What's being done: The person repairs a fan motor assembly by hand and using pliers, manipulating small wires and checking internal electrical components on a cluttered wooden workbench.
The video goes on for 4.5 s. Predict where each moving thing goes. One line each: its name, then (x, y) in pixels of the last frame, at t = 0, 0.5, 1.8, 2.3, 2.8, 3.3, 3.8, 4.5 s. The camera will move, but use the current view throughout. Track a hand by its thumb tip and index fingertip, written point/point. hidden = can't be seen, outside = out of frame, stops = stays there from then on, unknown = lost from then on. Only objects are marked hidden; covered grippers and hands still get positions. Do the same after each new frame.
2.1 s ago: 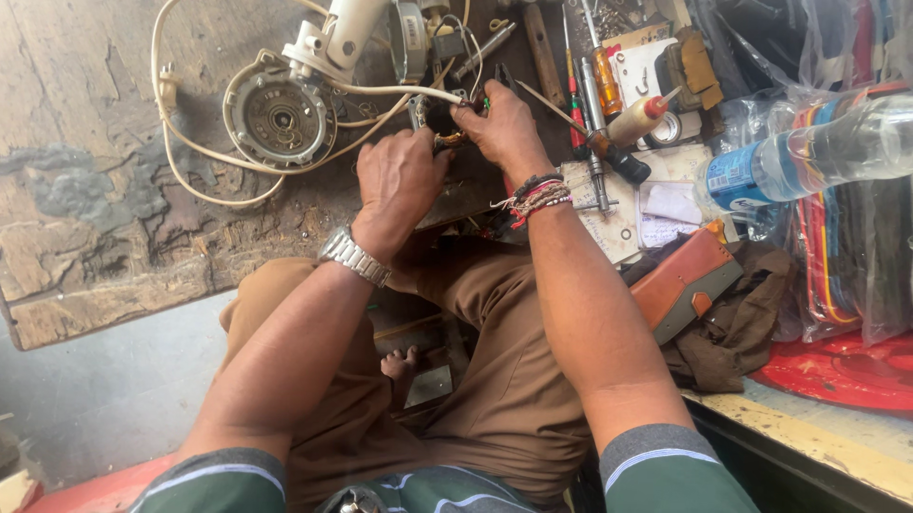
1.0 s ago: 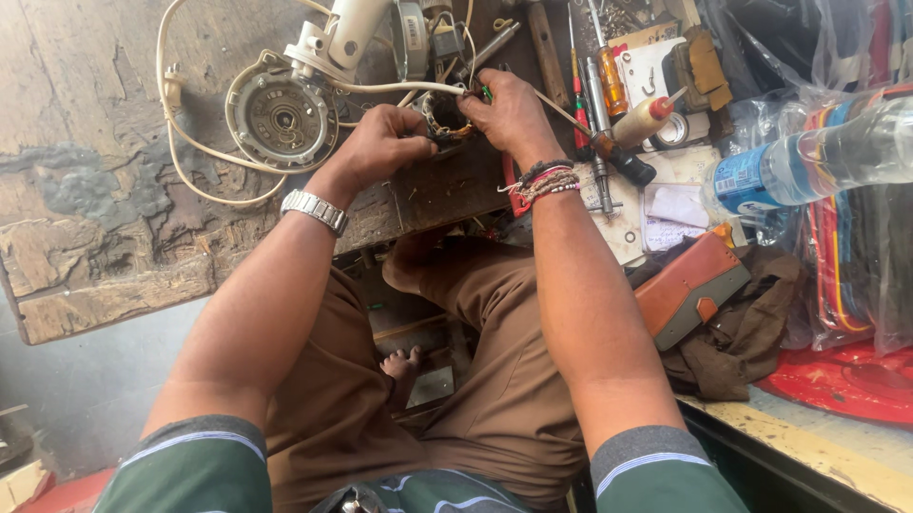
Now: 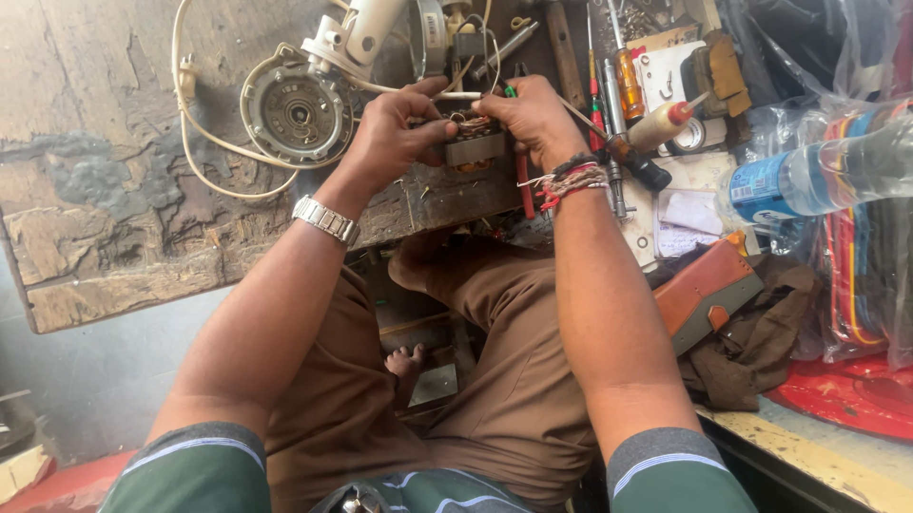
green-handled utility knife: (509, 91) (512, 100) (537, 101) (538, 102) (543, 103) (502, 103) hidden hidden
left hand: (453, 127)/(448, 131) (455, 132)/(445, 139) (434, 129)/(429, 131) (434, 129)/(431, 131) (454, 114)/(456, 119) (452, 129)/(449, 125) (458, 138)/(447, 128) (462, 137)/(459, 133)
right hand: (477, 103)/(486, 109) (480, 108)/(494, 118) (509, 107)/(511, 113) (510, 108)/(510, 112) (540, 65)/(521, 81) (498, 98)/(499, 96) (476, 127)/(475, 114) (472, 124)/(469, 116)

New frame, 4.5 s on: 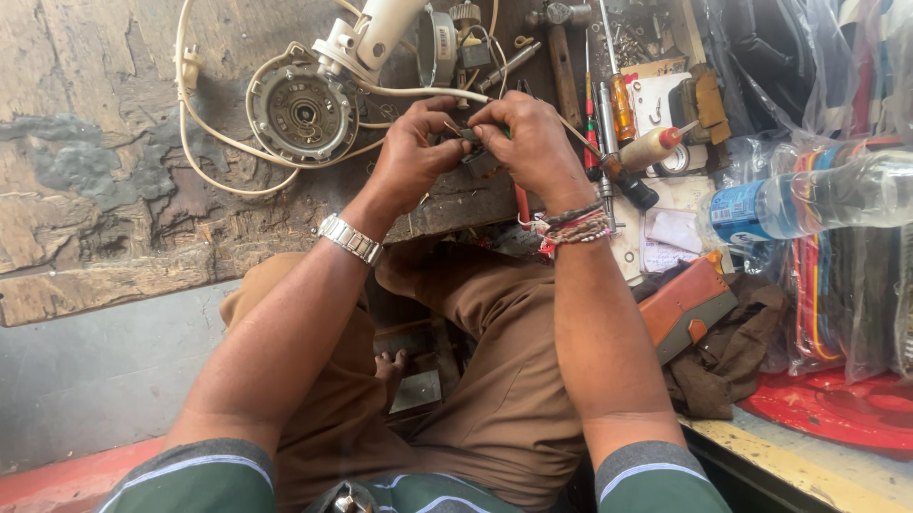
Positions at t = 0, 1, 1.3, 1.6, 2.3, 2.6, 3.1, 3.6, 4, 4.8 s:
motor stator with copper windings: (471, 144) (477, 152) (476, 152) (474, 147) (488, 115) (497, 114) (490, 118) (490, 123) (489, 125) (474, 118)
green-handled utility knife: hidden (520, 178) (520, 180) (519, 184) (523, 135) (540, 126) (523, 113) (517, 104) (518, 99) (509, 34)
left hand: (467, 140)/(464, 136) (467, 129)/(464, 135) (468, 125)/(465, 131) (463, 115)/(464, 115) (463, 115)/(458, 120) (458, 133)/(460, 93) (462, 118)/(465, 115) (474, 103)/(465, 92) (463, 98)/(460, 102) (461, 145)/(455, 137)
right hand: (478, 128)/(475, 120) (484, 136)/(480, 125) (484, 139)/(477, 130) (478, 138)/(473, 123) (510, 94)/(511, 84) (553, 79)/(545, 89) (536, 65)/(528, 67) (532, 55)/(522, 58) (529, 47)/(522, 50) (498, 28)/(497, 33)

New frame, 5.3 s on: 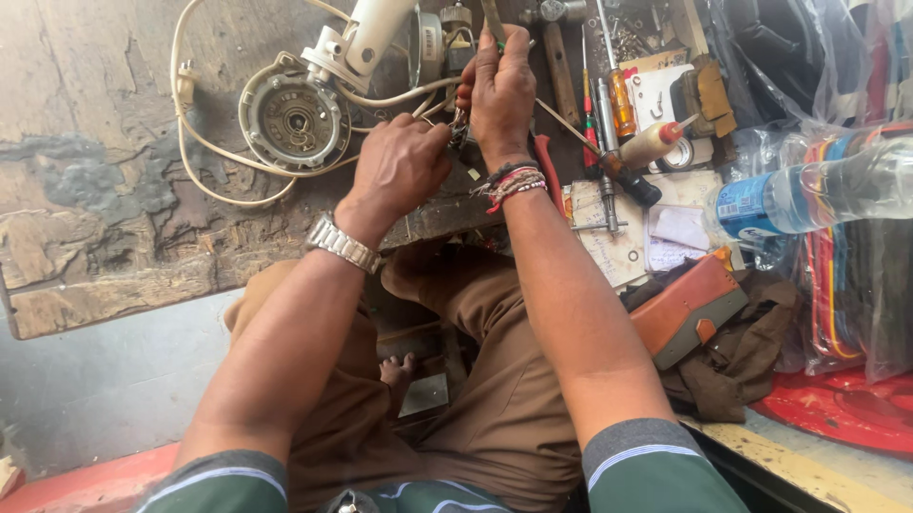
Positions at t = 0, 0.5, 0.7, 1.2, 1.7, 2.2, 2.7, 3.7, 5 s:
motor stator with copper windings: (461, 128) (484, 123) (482, 115) (481, 113) (484, 119) (485, 119) (495, 117) (487, 128) (470, 145)
green-handled utility knife: (498, 43) (528, 176) (489, 146) (472, 154) (462, 149) (463, 152) (475, 151) (573, 91) (556, 126)
left hand: (446, 155)/(436, 148) (447, 134)/(446, 131) (448, 138)/(441, 136) (448, 135)/(440, 131) (447, 133)/(443, 128) (447, 137)/(445, 128) (421, 126)/(415, 124) (455, 148)/(448, 156) (460, 153)/(462, 139)
right hand: (483, 37)/(480, 39) (529, 139)/(528, 134) (482, 143)/(499, 136) (471, 161)/(478, 144) (462, 154)/(461, 132) (463, 161)/(462, 134) (478, 161)/(481, 134) (577, 96)/(583, 79) (489, 142)/(493, 108)

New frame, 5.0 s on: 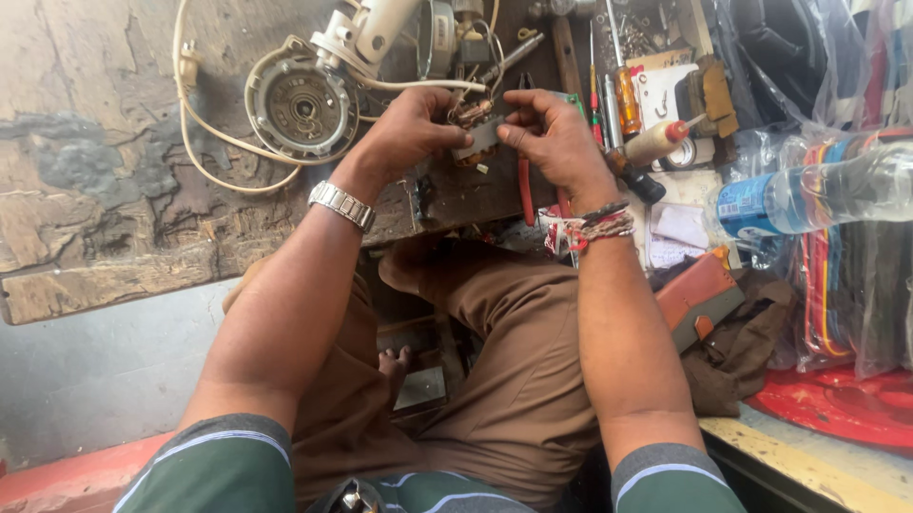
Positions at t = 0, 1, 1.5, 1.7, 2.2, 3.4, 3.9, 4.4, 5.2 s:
left hand: (471, 139)/(473, 126) (440, 104)/(437, 110) (449, 117)/(444, 110) (450, 116)/(450, 118) (436, 125)/(435, 122) (438, 128)/(447, 120) (427, 127)/(429, 120) (429, 88)/(428, 79) (472, 149)/(458, 109)
right hand: (500, 129)/(505, 95) (480, 150)/(481, 97) (483, 151)/(481, 99) (482, 152)/(481, 99) (482, 151)/(480, 98) (483, 153)/(480, 99) (481, 150)/(483, 96) (484, 152)/(482, 97) (494, 129)/(492, 108)

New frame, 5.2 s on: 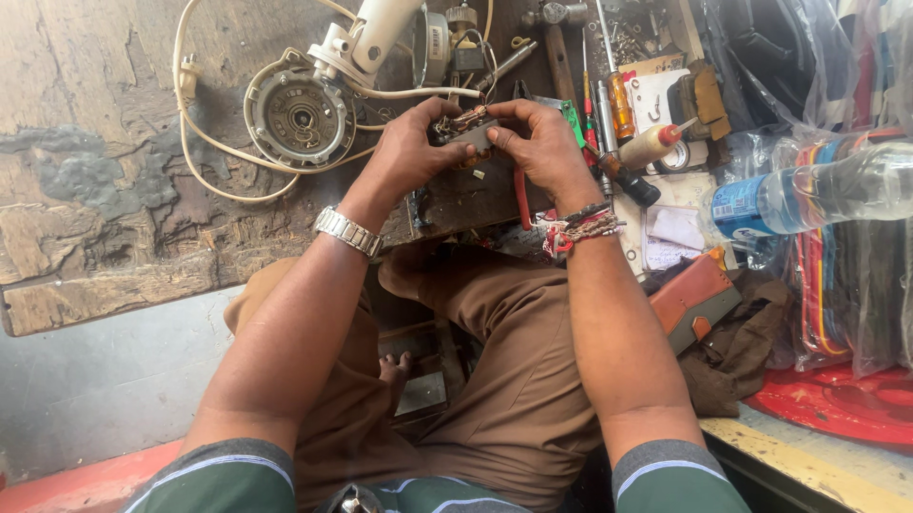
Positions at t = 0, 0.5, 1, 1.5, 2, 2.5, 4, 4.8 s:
left hand: (470, 153)/(455, 113) (435, 91)/(433, 97) (466, 103)/(459, 104) (456, 92)/(446, 94) (460, 145)/(439, 111) (473, 176)/(447, 105) (440, 136)/(447, 132) (440, 143)/(446, 133)
right hand: (491, 133)/(489, 112) (490, 135)/(489, 113) (490, 135)/(489, 114) (490, 136)/(488, 115) (490, 144)/(490, 122) (495, 152)/(492, 130) (489, 138)/(489, 117) (487, 136)/(486, 117)

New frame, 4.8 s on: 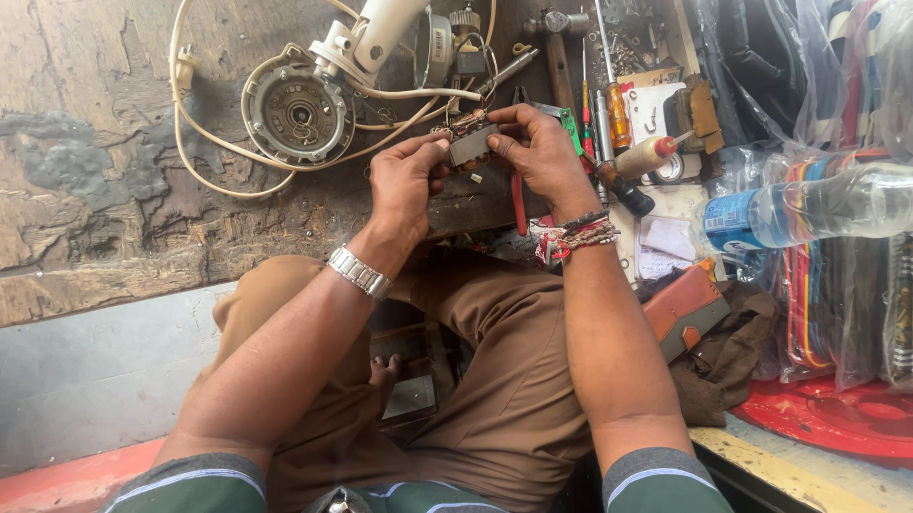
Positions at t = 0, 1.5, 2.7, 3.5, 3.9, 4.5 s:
left hand: (444, 145)/(449, 135) (451, 150)/(449, 133) (445, 113)/(444, 110) (439, 132)/(447, 135) (453, 137)/(462, 129) (449, 139)/(457, 132)
right hand: (491, 139)/(490, 121) (491, 139)/(490, 118) (490, 139)/(493, 110) (466, 124)/(469, 118) stops

